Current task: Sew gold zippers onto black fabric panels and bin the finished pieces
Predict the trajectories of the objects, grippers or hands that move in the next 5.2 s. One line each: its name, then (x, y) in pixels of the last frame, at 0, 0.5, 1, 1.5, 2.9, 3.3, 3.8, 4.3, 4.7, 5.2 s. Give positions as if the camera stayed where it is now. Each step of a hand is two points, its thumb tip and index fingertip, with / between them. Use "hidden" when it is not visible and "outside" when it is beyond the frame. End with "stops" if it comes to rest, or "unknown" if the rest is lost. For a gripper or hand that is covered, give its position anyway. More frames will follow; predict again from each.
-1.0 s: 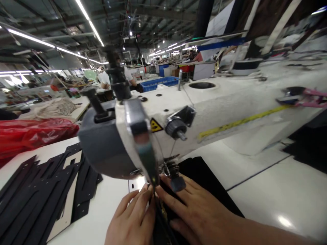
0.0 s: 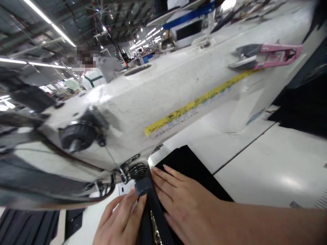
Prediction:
black fabric panel with gold zipper: (176, 191) (170, 204) (170, 204) (171, 203) (190, 241) (190, 238) (178, 212) (171, 197) (171, 207) (175, 205)
left hand: (134, 218)/(147, 198) (137, 220)/(147, 197) (137, 218)/(147, 194) (138, 218)/(148, 195) (141, 227)/(151, 214) (140, 226)/(151, 212) (135, 210)/(146, 199) (137, 206)/(146, 196) (128, 208)/(137, 197) (142, 211)/(149, 196)
right hand: (159, 214)/(144, 188) (166, 212)/(143, 195) (169, 213)/(144, 196) (170, 214)/(144, 195) outside outside outside outside (148, 198)/(145, 192) (150, 181)/(152, 186)

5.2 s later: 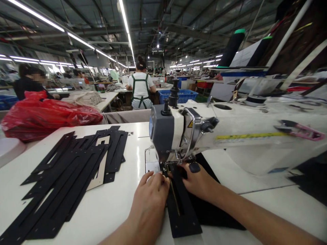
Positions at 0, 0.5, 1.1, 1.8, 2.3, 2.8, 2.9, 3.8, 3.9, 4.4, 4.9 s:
black fabric panel with gold zipper: (193, 197) (197, 200) (198, 193) (198, 191) (196, 178) (195, 170) (194, 169) (184, 169) (185, 168) stops
left hand: (166, 189)/(172, 182) (169, 189)/(173, 183) (164, 190)/(173, 186) (172, 194)/(174, 190) (173, 187)/(175, 181) (163, 179)/(172, 175) (162, 180)/(172, 176) (164, 178)/(168, 177) (165, 180)/(169, 178) (165, 175)/(167, 176) (163, 174)/(166, 176)

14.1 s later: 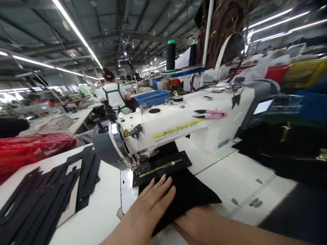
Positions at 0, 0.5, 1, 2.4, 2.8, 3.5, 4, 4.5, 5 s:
black fabric panel with gold zipper: (174, 187) (159, 168) (164, 193) (164, 187) (164, 187) (163, 184) (165, 186) (166, 190) (168, 188)
left hand: (172, 228)/(175, 186) (144, 195)/(157, 188) (134, 185)/(141, 180) stops
right hand: (171, 222)/(167, 218) (160, 213)/(153, 205) unknown

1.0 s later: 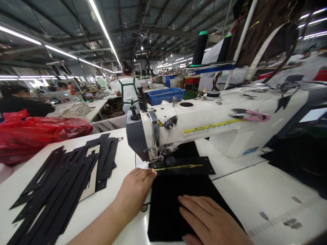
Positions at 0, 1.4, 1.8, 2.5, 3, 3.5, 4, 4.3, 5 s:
black fabric panel with gold zipper: (183, 192) (182, 186) (184, 185) (183, 182) (185, 184) (186, 189) (187, 187) (185, 185) (186, 183)

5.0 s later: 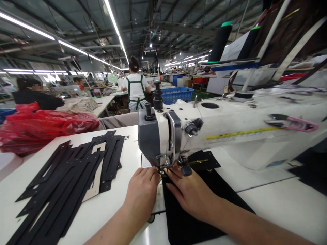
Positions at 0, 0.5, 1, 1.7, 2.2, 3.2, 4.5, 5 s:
black fabric panel with gold zipper: (198, 193) (170, 230) (195, 218) (193, 213) (194, 216) (204, 225) (196, 213) (193, 209)
left hand: (158, 176)/(161, 178) (157, 213)/(165, 207) (182, 233)/(189, 218) (184, 209)/(191, 206) (172, 203)/(185, 199) (186, 202)/(192, 214) (163, 181)/(165, 187) (161, 229)/(174, 219)
right hand: (169, 182)/(161, 171) outside (207, 212)/(206, 229) (216, 215)/(206, 212) (225, 230)/(205, 212) (229, 215)/(212, 206) outside (197, 155)/(188, 156)

